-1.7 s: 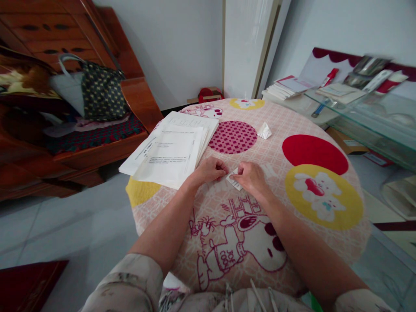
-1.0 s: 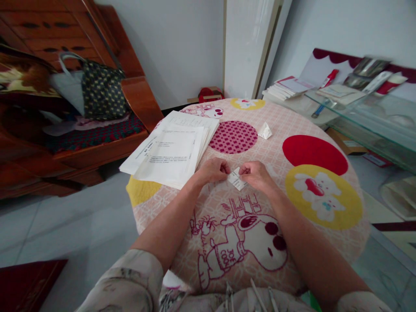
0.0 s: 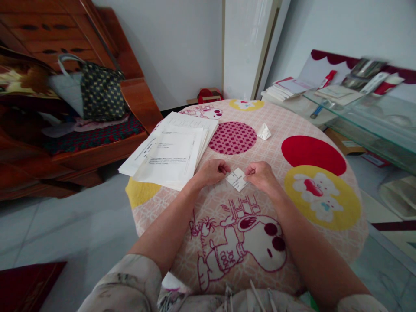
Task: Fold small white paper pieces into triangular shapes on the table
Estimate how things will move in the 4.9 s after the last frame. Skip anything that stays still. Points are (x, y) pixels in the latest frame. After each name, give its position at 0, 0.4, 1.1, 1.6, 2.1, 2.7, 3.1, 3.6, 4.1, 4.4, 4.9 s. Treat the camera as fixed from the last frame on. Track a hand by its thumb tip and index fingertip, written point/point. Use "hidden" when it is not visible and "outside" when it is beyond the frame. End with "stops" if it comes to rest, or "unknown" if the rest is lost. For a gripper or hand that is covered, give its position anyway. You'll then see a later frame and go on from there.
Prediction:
small folded white paper: (237, 179) (239, 180) (243, 167) (245, 163) (235, 180) (238, 186) (239, 183) stops
left hand: (223, 176)/(229, 173) (238, 175)/(236, 170) (240, 166)/(237, 167) (239, 165)/(237, 166) (229, 167)/(233, 165) (231, 196)/(237, 190) (233, 186)/(231, 191) (233, 183)/(229, 188) (233, 183)/(229, 185) stops
right hand: (246, 179)/(245, 177) (246, 179)/(247, 177) (250, 163)/(252, 168) (248, 165)/(247, 170) (242, 182)/(242, 191) (246, 191)/(247, 199) (246, 186)/(249, 192) (250, 184)/(252, 190) stops

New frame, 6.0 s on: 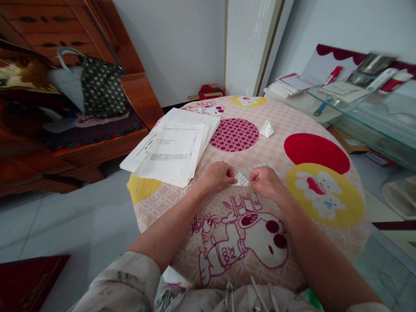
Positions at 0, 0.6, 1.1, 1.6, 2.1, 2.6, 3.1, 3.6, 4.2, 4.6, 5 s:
small folded white paper: (241, 180) (237, 180) (236, 179) (237, 179) (246, 168) (246, 169) (241, 176) (242, 175) (242, 175) (243, 180) (245, 183)
left hand: (233, 180)/(230, 182) (232, 182)/(230, 181) (230, 183)/(231, 180) (226, 178)/(229, 175) (242, 177)/(239, 175) (243, 168)/(238, 172) (244, 168)/(237, 172) (242, 165)/(237, 173) (241, 166)/(237, 174) (245, 171)/(240, 177) (246, 176)/(239, 179)
right hand: (255, 184)/(251, 185) (240, 183)/(241, 183) (242, 184)/(241, 183) (242, 183)/(241, 177) (247, 173)/(253, 175) (242, 177)/(248, 179) (243, 173)/(250, 186) (245, 170)/(247, 182) (249, 169)/(247, 181) (246, 174)/(246, 182) (244, 175)/(247, 183)

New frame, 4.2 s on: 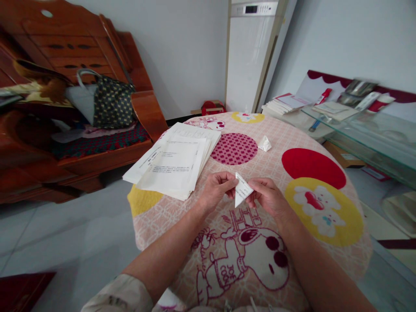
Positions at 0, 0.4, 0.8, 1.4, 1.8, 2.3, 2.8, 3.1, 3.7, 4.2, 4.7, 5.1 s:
small folded white paper: (242, 189) (242, 194) (244, 197) (244, 199) (243, 199) (240, 191) (242, 192) (241, 195) (241, 198) (243, 188) stops
left hand: (241, 180)/(237, 187) (244, 185)/(240, 191) (246, 190)/(239, 193) (246, 193)/(238, 194) (246, 192)/(239, 193) (241, 185)/(234, 190) (243, 184)/(237, 188) (243, 183)/(235, 186) (226, 167)/(229, 179) (237, 188)/(232, 194) (240, 197)/(236, 199) (242, 195)/(233, 197)
right hand: (249, 183)/(246, 195) (246, 188)/(246, 196) (243, 189)/(247, 197) (242, 189)/(247, 199) (243, 187)/(245, 199) (238, 193)/(237, 197) (240, 192)/(240, 198) (239, 194)/(238, 200) (237, 198)/(241, 204) (242, 189)/(245, 196) (240, 197)/(240, 201) (246, 197)/(251, 203)

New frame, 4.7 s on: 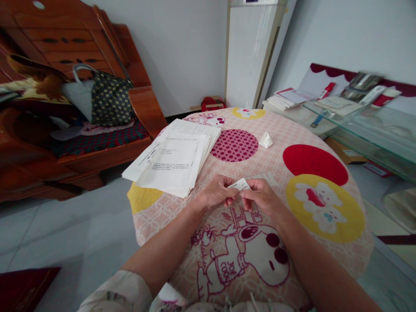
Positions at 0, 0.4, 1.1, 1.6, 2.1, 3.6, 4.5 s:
small folded white paper: (240, 186) (241, 185) (242, 177) (243, 172) (240, 175) (237, 175) (241, 177)
left hand: (240, 194)/(236, 196) (242, 192)/(233, 195) (235, 172)/(231, 179) (240, 161)/(241, 170) (239, 168)/(240, 174) (238, 168)/(240, 173) (240, 170)/(240, 177)
right hand: (241, 195)/(241, 198) (247, 194)/(251, 200) (247, 183)/(249, 191) (249, 179)/(249, 189) (242, 181)/(239, 184) (241, 182)/(240, 184) (246, 181)/(245, 185)

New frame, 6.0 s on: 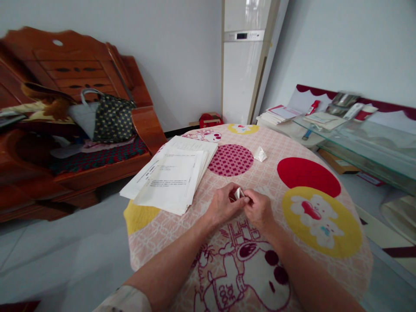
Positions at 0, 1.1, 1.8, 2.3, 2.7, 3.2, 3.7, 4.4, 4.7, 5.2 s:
left hand: (247, 199)/(243, 195) (242, 197)/(240, 184) (240, 191)/(237, 196) (238, 191)/(234, 197) (237, 190)/(233, 197) (233, 185)/(233, 196) (235, 192)/(230, 202) (245, 193)/(238, 207) (242, 192)/(236, 206) (239, 187)/(233, 202)
right hand: (244, 199)/(243, 203) (249, 194)/(242, 191) (246, 196)/(238, 198) (242, 192)/(241, 201) (240, 194)/(240, 204) (238, 198)/(238, 206) (240, 195)/(242, 204) (239, 199)/(242, 210) stops

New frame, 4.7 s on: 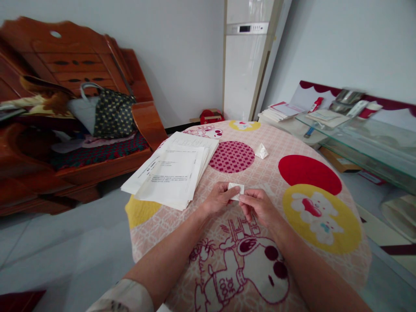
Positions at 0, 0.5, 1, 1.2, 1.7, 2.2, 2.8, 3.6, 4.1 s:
small folded white paper: (236, 191) (237, 192) (238, 195) (238, 202) (240, 206) (241, 208) (241, 208) (240, 206) (238, 205)
left hand: (242, 188)/(237, 202) (240, 184)/(234, 198) (238, 194)/(230, 204) (237, 199)/(229, 209) (236, 205)/(236, 200) (234, 211)/(237, 209) (234, 209)/(237, 210) (234, 208)/(236, 211) (233, 203)/(232, 209)
right hand: (239, 197)/(241, 207) (240, 197)/(242, 207) (238, 201)/(240, 209) (239, 210)/(241, 216) (250, 202)/(248, 208) (249, 208)/(243, 212) (246, 209)/(242, 212) (245, 205)/(243, 213) (244, 202)/(245, 208)

